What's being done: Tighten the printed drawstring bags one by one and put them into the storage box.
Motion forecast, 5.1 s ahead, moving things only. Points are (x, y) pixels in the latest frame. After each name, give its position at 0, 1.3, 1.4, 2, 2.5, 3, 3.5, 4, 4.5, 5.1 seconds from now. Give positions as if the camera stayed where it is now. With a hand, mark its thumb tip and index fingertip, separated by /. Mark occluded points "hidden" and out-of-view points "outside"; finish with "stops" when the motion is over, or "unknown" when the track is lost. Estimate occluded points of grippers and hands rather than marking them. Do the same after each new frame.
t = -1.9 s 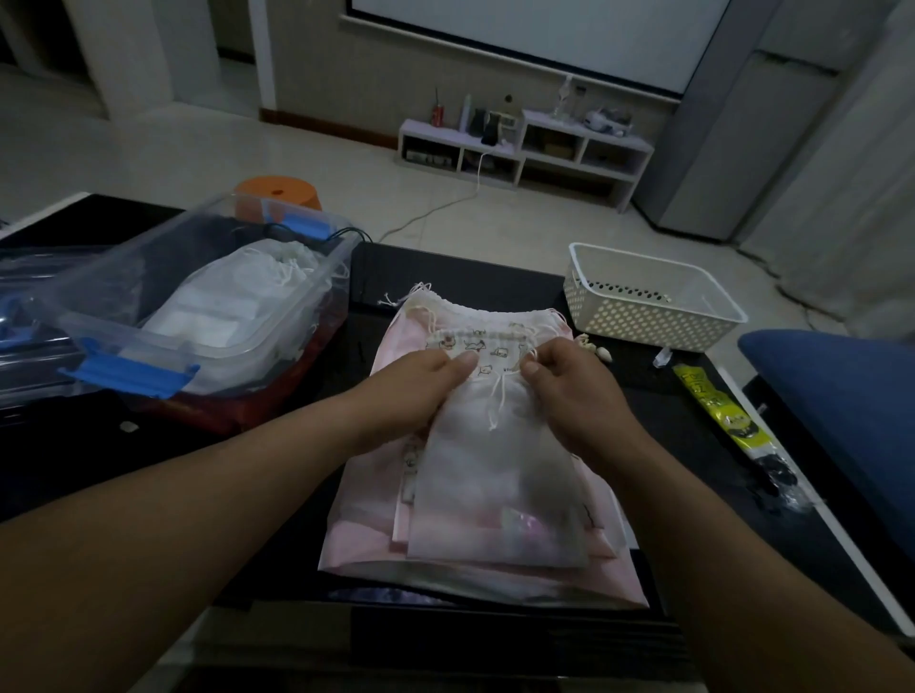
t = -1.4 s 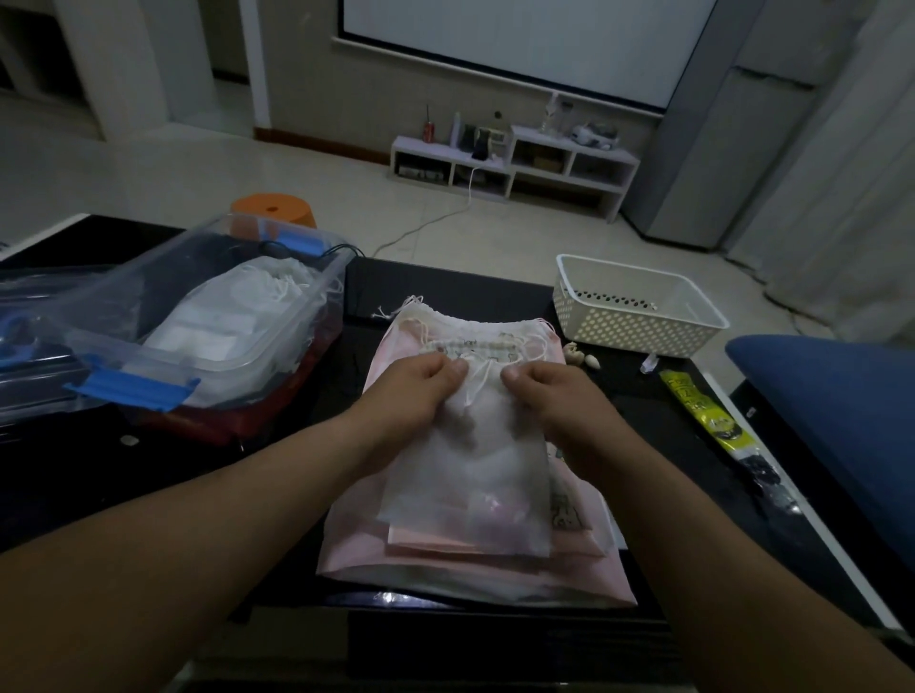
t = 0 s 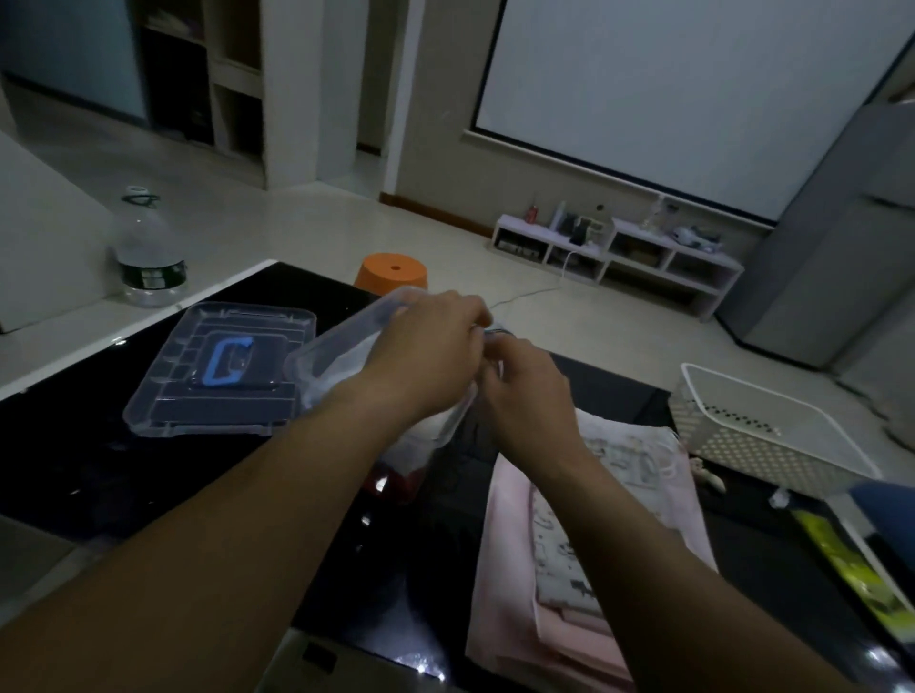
cat-print drawstring bag: (579, 522) (620, 546) (622, 564) (607, 587) (611, 588) (613, 593) (615, 579) (615, 600) (661, 616) (634, 606)
left hand: (476, 323)/(486, 315) (572, 529)/(559, 526) (562, 543)/(563, 544) (593, 455)/(585, 480) (561, 422)/(578, 441) (565, 418)/(573, 425) (526, 408)/(554, 418) (509, 411)/(521, 426) (696, 416)/(703, 422) (633, 371)/(652, 398)
right hand: (482, 353)/(468, 352) (662, 551)/(651, 546) (678, 565)/(663, 559) (655, 469)/(637, 481) (677, 465)/(663, 468) (704, 460)/(670, 470) (743, 471)/(725, 472) (802, 498)/(774, 492) (729, 380)/(700, 372) (651, 470)/(628, 463)

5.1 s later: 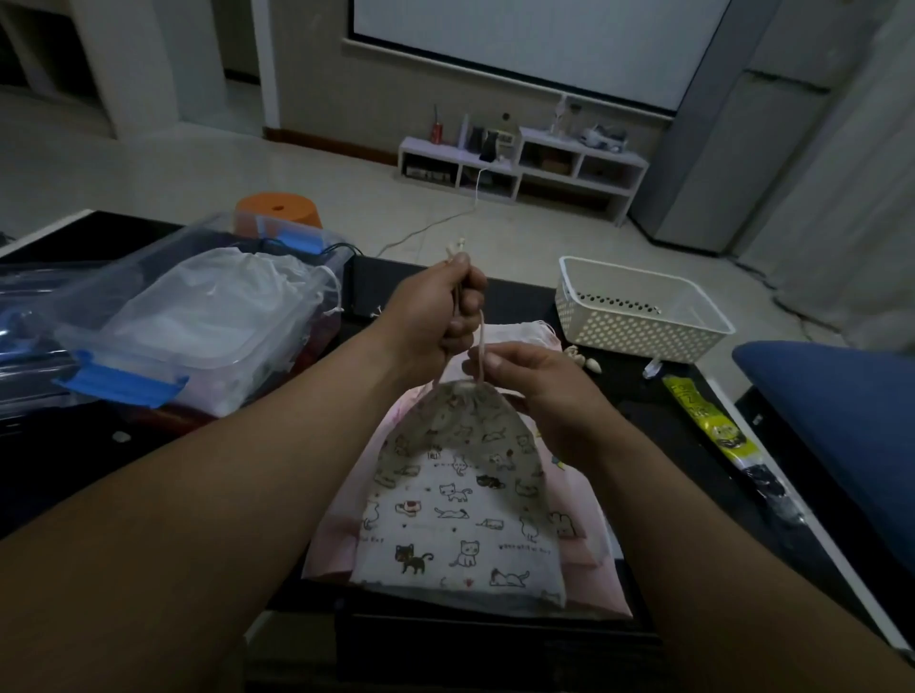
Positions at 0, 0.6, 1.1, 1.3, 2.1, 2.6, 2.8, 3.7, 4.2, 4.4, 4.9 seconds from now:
left hand: (460, 259)/(479, 283) (434, 235)/(462, 243) (510, 262)/(485, 274) (489, 371)/(486, 372) (479, 377)/(467, 403) (492, 390)/(491, 386) (487, 395)/(472, 397) (475, 388)/(466, 395) (465, 391)/(463, 398) (478, 378)/(465, 387) (471, 376)/(464, 385)
right hand: (491, 359)/(471, 357) (463, 387)/(452, 392) (463, 379)/(452, 394) (486, 378)/(479, 394) (486, 373)/(479, 381) (492, 380)/(487, 383) (489, 382)/(483, 382) (473, 375)/(468, 374) (476, 376)/(474, 376) (483, 365)/(483, 373) (491, 361)/(490, 376)

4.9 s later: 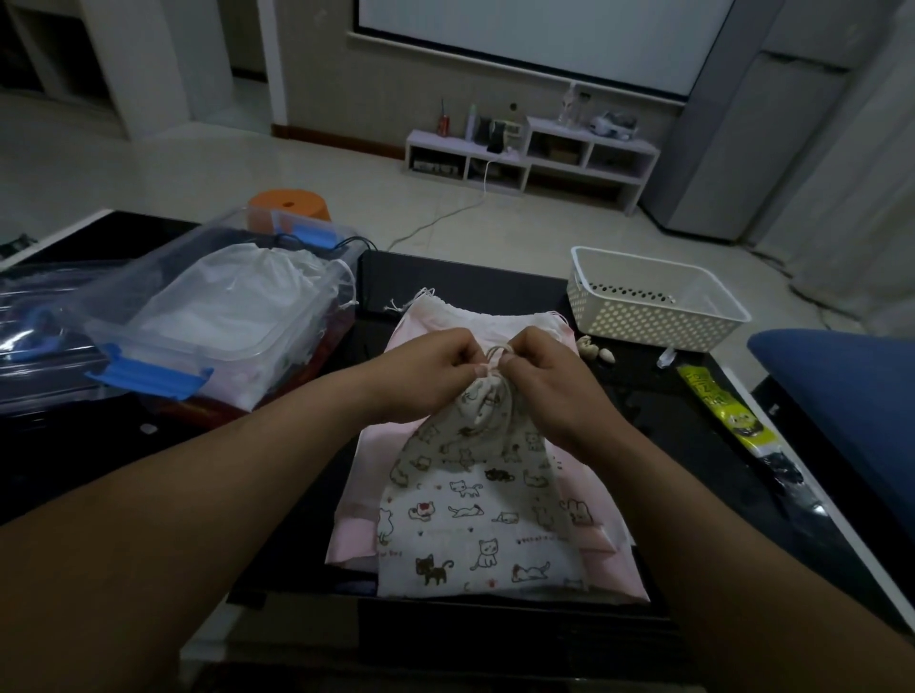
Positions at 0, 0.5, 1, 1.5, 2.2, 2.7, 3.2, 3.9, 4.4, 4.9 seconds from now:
cat-print drawstring bag: (475, 490) (476, 492) (475, 490) (483, 482) (339, 261) (291, 279) (268, 280) (303, 308) (309, 303) (233, 306)
left hand: (486, 365)/(479, 375) (483, 369)/(481, 383) (450, 390)/(451, 397) (466, 347)/(462, 376) (159, 158)/(171, 182) (223, 325)/(229, 319) (218, 322)/(227, 319) (233, 304)/(241, 311) (228, 288)/(242, 296) (303, 224)/(316, 237)
right hand: (505, 351)/(505, 366) (511, 350)/(512, 366) (518, 372)/(519, 386) (494, 365)/(490, 368) (327, 182)/(321, 199) (264, 312)/(280, 292) (248, 289)/(251, 256) (348, 256)/(355, 270) (324, 209)/(322, 229) (460, 281)/(459, 299)

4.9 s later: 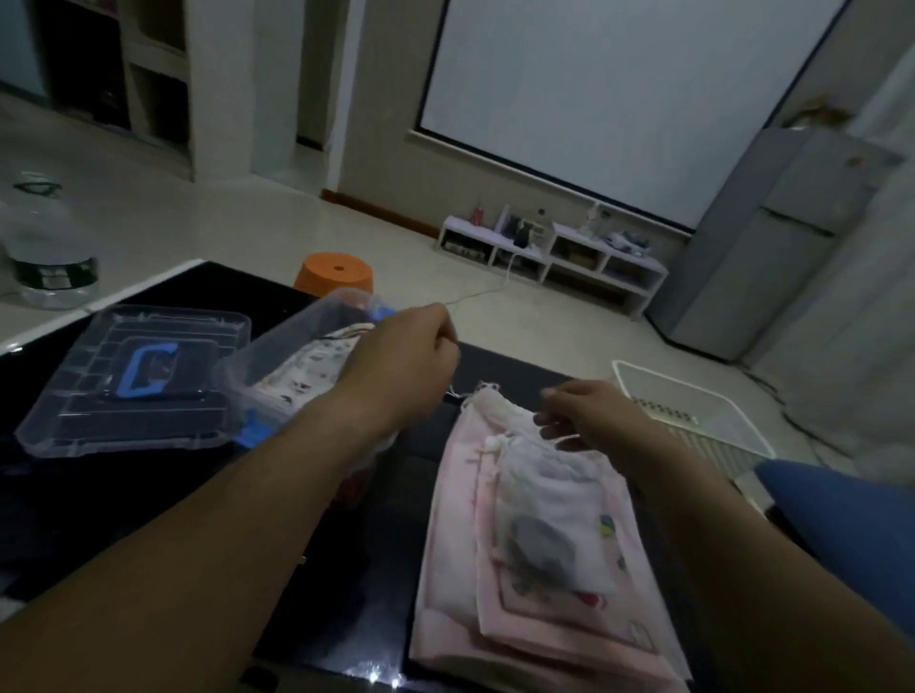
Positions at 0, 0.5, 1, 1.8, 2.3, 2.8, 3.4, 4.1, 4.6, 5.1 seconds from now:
white drawstring bag containing a cable: (550, 517) (555, 520) (567, 527) (561, 540) (561, 546) (567, 552) (586, 537) (615, 546) (596, 551) (576, 550)
left hand: (442, 335)/(452, 348) (517, 492)/(511, 490) (551, 455)/(542, 468) (554, 431)/(569, 440) (582, 419)/(584, 461) (502, 384)/(527, 401) (462, 379)/(487, 390) (634, 419)/(649, 453) (561, 334)/(585, 354) (664, 362)/(640, 352)
right hand: (545, 394)/(541, 409) (601, 513)/(612, 523) (600, 481)/(586, 471) (610, 450)/(601, 457) (619, 443)/(599, 452) (651, 441)/(647, 446) (720, 473)/(723, 474) (643, 396)/(616, 408) (593, 476)/(587, 484) (572, 475)/(560, 481)

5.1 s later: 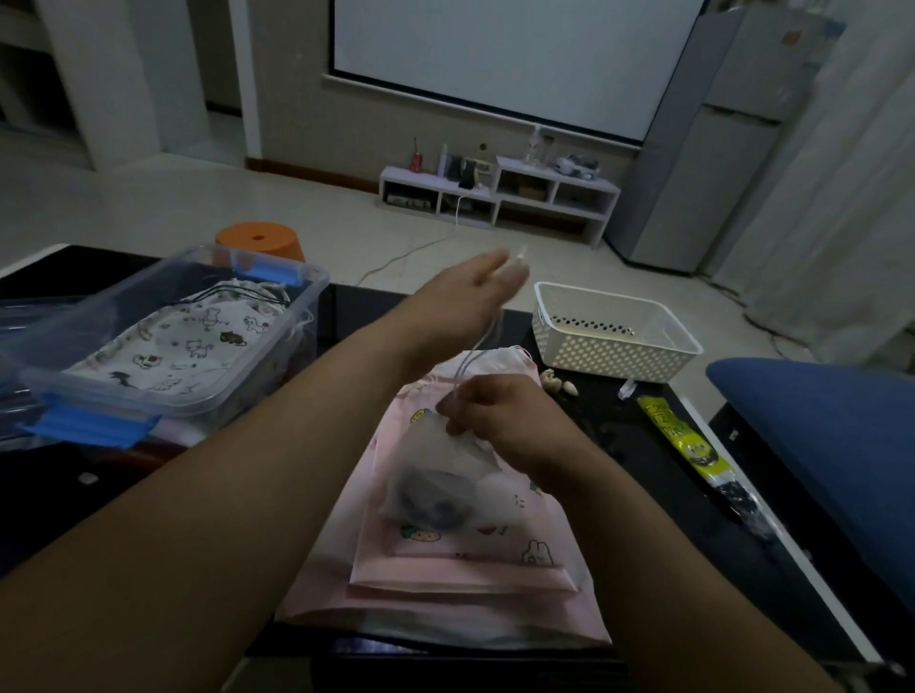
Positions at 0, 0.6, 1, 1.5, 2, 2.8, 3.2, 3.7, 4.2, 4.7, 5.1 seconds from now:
white drawstring bag containing a cable: (450, 479) (443, 502) (446, 492) (448, 495) (445, 497) (446, 496) (444, 500) (428, 483) (425, 453) (389, 359) (198, 286)
left hand: (520, 259)/(513, 257) (458, 415)/(464, 429) (446, 395)/(440, 410) (470, 402)/(470, 424) (472, 419)/(461, 429) (453, 422)/(454, 431) (444, 420)/(445, 425) (422, 379)/(422, 398) (404, 351)/(405, 385) (349, 314)/(357, 334) (148, 243)/(143, 263)
right hand: (451, 402)/(440, 411) (467, 405)/(464, 417) (451, 398)/(448, 409) (472, 404)/(469, 409) (475, 408)/(469, 409) (459, 402)/(452, 405) (454, 403)/(452, 404) (474, 391)/(470, 399) (453, 391)/(439, 409) (430, 346)/(415, 362) (250, 290)/(246, 283)

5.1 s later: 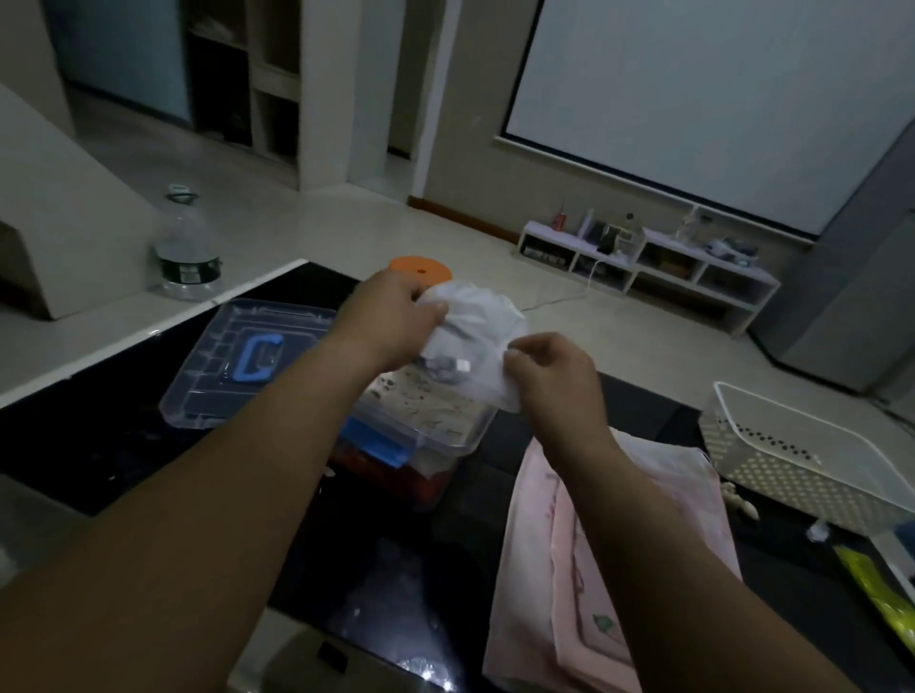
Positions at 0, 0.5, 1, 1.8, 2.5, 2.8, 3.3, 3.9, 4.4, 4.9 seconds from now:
white drawstring bag containing a cable: (472, 343) (455, 367) (423, 349) (426, 377) stops
pink strawberry-print drawstring bag: (600, 593) (600, 593) (600, 593) (600, 593) (619, 574) (624, 566) (599, 591) (606, 592) (609, 588) (613, 580)
left hand: (446, 301)/(436, 316) (427, 388)/(432, 387) (414, 402)/(414, 393) (589, 421)/(597, 426) (613, 512)/(597, 523) (619, 502)/(619, 510) (602, 534)/(595, 525) (625, 519)/(638, 497) (628, 458)/(640, 469) (612, 446)/(627, 457)
right hand: (510, 354)/(506, 347) (434, 392)/(445, 401) (437, 378)/(444, 358) (664, 443)/(651, 422) (705, 573)/(717, 586) (708, 545)/(706, 557) (699, 582)/(696, 573) (687, 516)/(675, 511) (700, 483)/(678, 483) (721, 496)/(704, 490)

